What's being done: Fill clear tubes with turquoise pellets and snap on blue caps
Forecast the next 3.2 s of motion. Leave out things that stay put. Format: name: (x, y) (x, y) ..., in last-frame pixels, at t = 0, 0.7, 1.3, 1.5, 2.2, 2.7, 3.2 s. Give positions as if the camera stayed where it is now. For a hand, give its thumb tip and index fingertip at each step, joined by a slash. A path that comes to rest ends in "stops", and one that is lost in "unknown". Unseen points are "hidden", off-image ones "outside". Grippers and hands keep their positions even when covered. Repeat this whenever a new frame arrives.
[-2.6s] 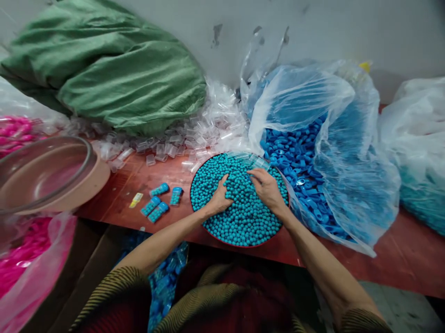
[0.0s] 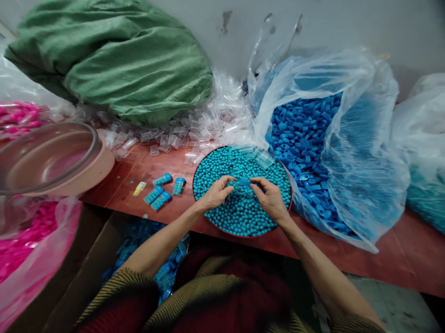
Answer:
clear tube of turquoise pellets: (238, 185) (237, 192) (237, 193) (236, 196) (181, 187) (172, 205) (172, 205)
blue cap: (246, 183) (239, 187) (238, 187) (236, 190) (188, 185) (175, 197) (175, 197)
small bunch of blue caps: hidden hidden hidden hidden hidden (293, 165) (277, 167)
left hand: (235, 188)/(237, 181) (240, 191)/(242, 182) (239, 194)/(240, 178) (238, 195)/(241, 184) (190, 186)/(190, 178) (223, 186)/(225, 179) (235, 187)/(234, 181)
right hand: (250, 186)/(246, 183) (246, 195)/(240, 193) (228, 206)/(236, 177) (225, 207)/(237, 180) (233, 202)/(232, 189) (293, 162)/(294, 162) (283, 164)/(279, 159)

